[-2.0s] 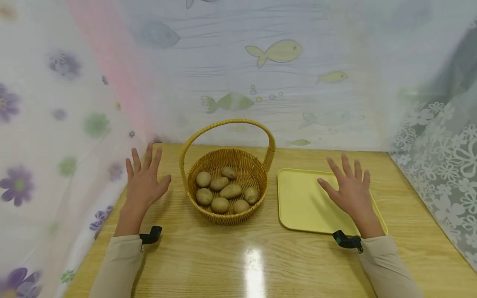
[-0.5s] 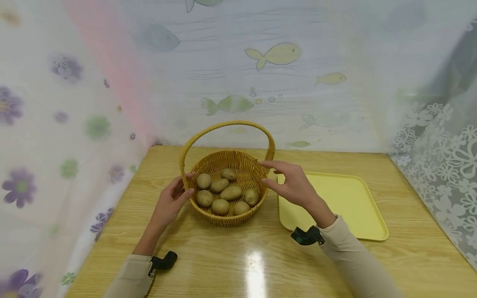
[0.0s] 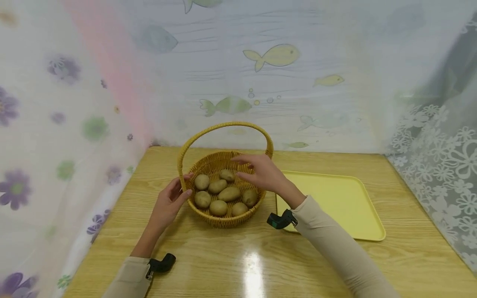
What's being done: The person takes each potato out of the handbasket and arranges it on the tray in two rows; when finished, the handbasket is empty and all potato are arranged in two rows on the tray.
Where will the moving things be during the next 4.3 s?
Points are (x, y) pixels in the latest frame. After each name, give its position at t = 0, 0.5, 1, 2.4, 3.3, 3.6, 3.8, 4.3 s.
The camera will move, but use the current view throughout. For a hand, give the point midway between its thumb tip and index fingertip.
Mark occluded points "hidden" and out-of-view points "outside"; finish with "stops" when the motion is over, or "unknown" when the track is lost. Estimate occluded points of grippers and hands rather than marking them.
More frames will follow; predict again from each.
small brown oval potato: (227, 175) (227, 175) (227, 175) (226, 173) (231, 171) (234, 173) (238, 175) (248, 174)
right hand: (232, 167) (223, 161) (222, 163) (223, 172) (227, 172) (231, 174) (234, 175) (245, 175)

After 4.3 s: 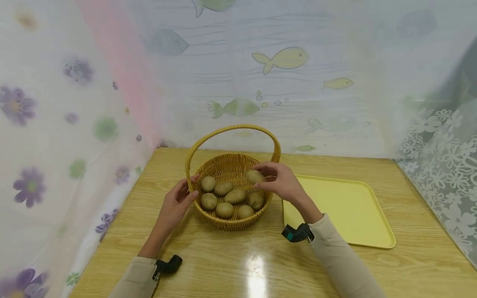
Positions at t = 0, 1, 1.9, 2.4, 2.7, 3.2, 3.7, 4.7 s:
small brown oval potato: (255, 176) (284, 180) (297, 179) (298, 181) stops
right hand: (251, 177) (280, 180) (294, 179) (294, 181) (294, 181) (294, 181) (295, 177) (250, 170)

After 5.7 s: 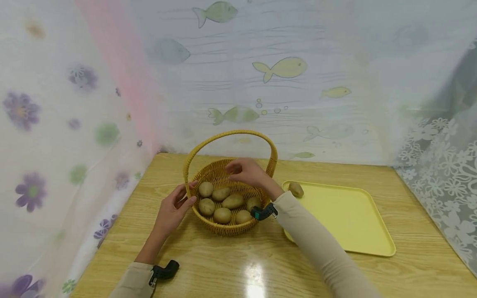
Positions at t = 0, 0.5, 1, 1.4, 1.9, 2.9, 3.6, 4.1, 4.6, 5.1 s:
oblong light brown potato: (221, 194) (221, 194) (221, 194) (221, 193) (223, 190) (224, 185) (226, 185) (231, 183) (237, 185) (245, 186)
right hand: (224, 174) (219, 180) (219, 185) (219, 191) (219, 189) (219, 184) (222, 184) (226, 183) (232, 184) (240, 186)

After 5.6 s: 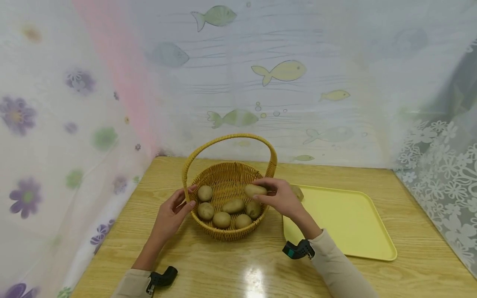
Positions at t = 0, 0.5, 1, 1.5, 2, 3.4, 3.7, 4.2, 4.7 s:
oblong light brown potato: (256, 191) (266, 193) (278, 193) (289, 188) (302, 185) (316, 191) (315, 195) stops
right hand: (250, 190) (261, 192) (273, 192) (285, 187) (298, 183) (311, 187) (311, 191) stops

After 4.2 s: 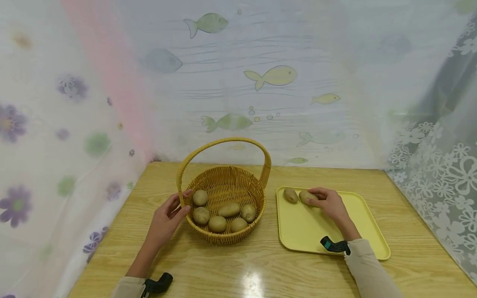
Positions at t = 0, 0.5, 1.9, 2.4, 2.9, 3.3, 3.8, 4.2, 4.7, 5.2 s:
right hand: (304, 195) (307, 195) (253, 182) (233, 180) (223, 179) (214, 180) (205, 186) (200, 191) (199, 197) (200, 199)

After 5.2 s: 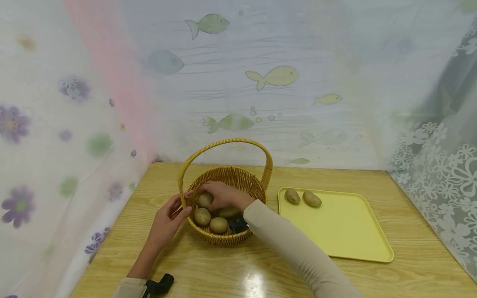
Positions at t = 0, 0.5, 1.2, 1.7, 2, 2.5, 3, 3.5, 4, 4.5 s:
round light brown potato: (206, 199) (207, 196) (210, 191) (216, 192) (219, 192) (225, 195) (232, 197) (238, 198) (246, 198) (258, 198)
right hand: (202, 200) (202, 198) (204, 192) (210, 191) (214, 192) (220, 195) (226, 196) (232, 199) (240, 199) (251, 198)

